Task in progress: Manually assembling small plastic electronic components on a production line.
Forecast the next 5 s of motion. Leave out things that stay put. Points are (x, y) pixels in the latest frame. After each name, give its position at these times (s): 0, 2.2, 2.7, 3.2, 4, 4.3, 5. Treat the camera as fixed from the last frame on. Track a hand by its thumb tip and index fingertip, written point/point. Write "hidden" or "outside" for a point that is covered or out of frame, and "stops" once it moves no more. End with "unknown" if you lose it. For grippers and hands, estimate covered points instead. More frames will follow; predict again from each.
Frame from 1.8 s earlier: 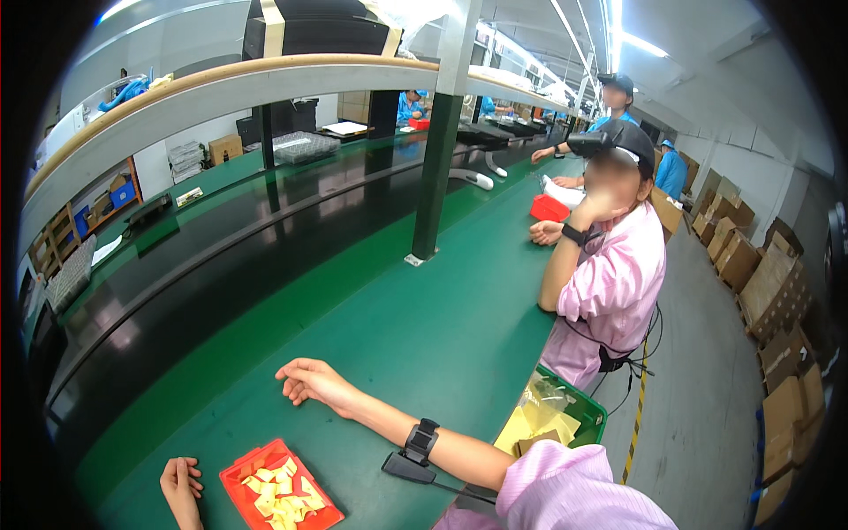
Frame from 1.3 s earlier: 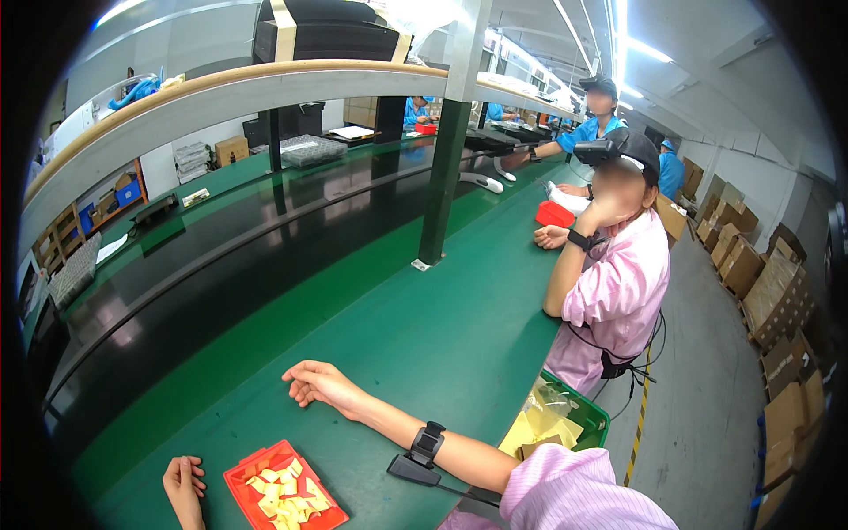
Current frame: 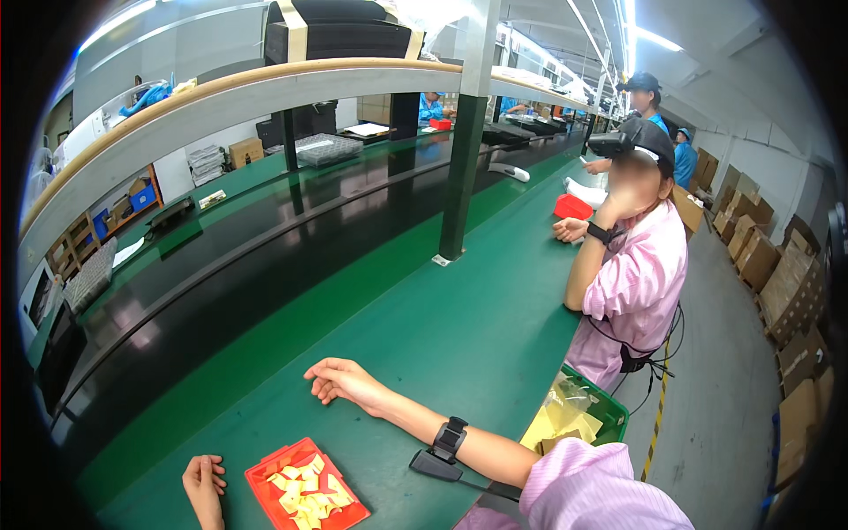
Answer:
left hand: (202, 455)/(217, 464) (203, 456)/(218, 465) (203, 455)/(217, 464) (191, 452)/(199, 441) (192, 463)/(185, 442) (187, 461)/(177, 441) (185, 461)/(176, 443)

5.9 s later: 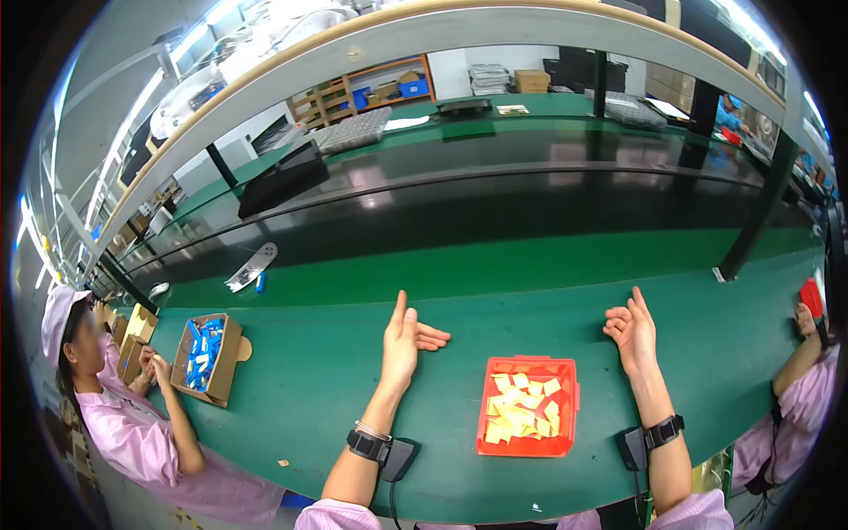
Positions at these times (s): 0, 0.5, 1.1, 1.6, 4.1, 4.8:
white curved plastic housing with circuit board: (253, 268) (253, 268) (253, 268) (253, 268) (253, 268) (370, 248)
left hand: (410, 309)/(401, 294) (408, 322)/(403, 300) (404, 327)/(399, 301) (399, 309)/(398, 298) outside (368, 252)/(364, 227)
right hand: (633, 300)/(635, 290) (625, 305)/(626, 289) (616, 304)/(605, 290) (613, 305)/(595, 298) (596, 304)/(582, 303) (605, 304)/(591, 302)

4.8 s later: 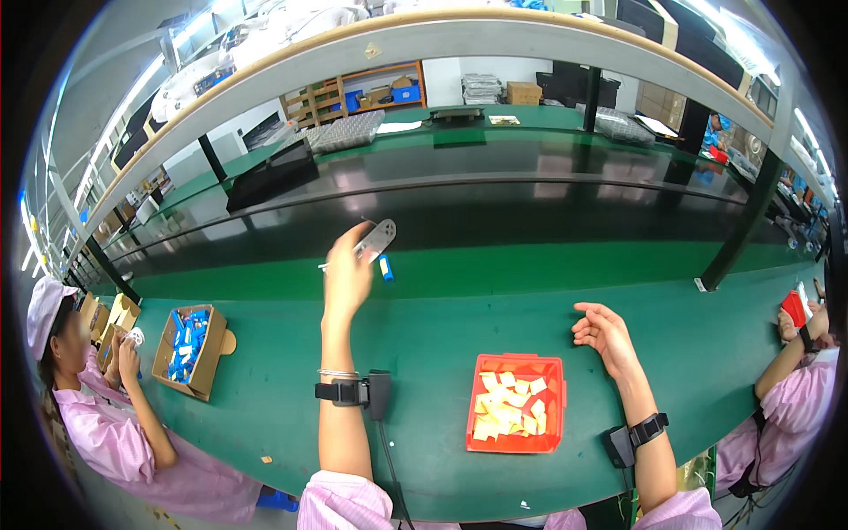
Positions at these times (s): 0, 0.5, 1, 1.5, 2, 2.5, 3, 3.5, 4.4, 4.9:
white curved plastic housing with circuit board: (370, 245) (381, 258) (429, 243) (564, 329) (600, 317) (631, 298) (633, 294) (638, 293) (647, 294) (665, 302)
blue cylindrical battery: (386, 269) (386, 269) (473, 255) (638, 384) (624, 374) (625, 333) (614, 334) (608, 330) (622, 329) (627, 302)
small yellow adhesive backing paper: hidden hidden hidden hidden hidden (552, 341) (556, 345) (554, 339) (557, 340) (550, 314)
left hand: (366, 249)/(363, 225) (366, 290)/(360, 270) (401, 247)/(408, 263) (488, 289)/(485, 309) (499, 280)/(493, 254) (568, 348)/(555, 334) (556, 342)/(554, 330) (555, 332)/(551, 313) (555, 337)/(540, 322) (543, 315)/(542, 293)
right hand: (592, 311)/(578, 308) (590, 312)/(578, 310) (602, 302)/(590, 292) (625, 308)/(557, 331) (566, 353)/(548, 333) (569, 343)/(580, 304) (565, 352)/(585, 304) (567, 346)/(592, 301) (569, 353)/(598, 309) (621, 308)/(633, 288)

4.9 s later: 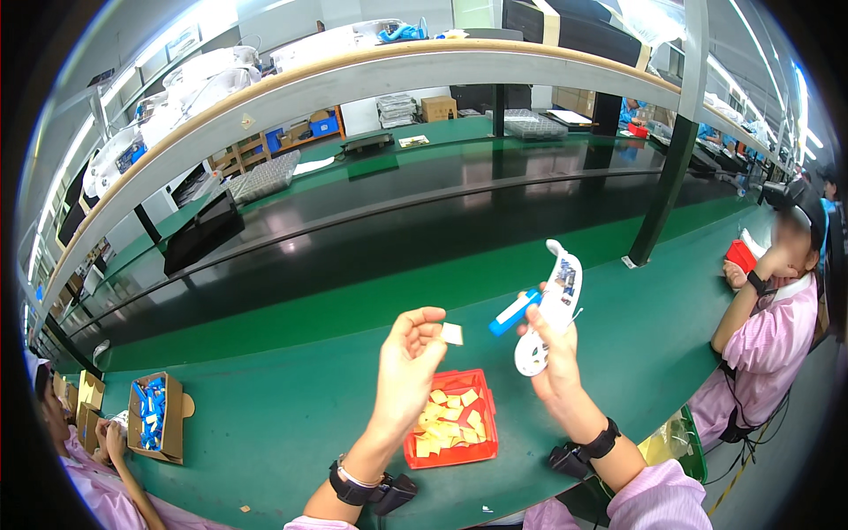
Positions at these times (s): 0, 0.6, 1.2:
white curved plastic housing with circuit board: (555, 305) (531, 279) (515, 264)
blue cylindrical battery: (514, 313) (470, 318) (448, 356)
left hand: (444, 337)/(442, 315) (457, 371)/(438, 336) (447, 395)/(422, 394)
right hand: (529, 312)/(543, 288) (488, 315)/(504, 264) (512, 284)/(500, 249)

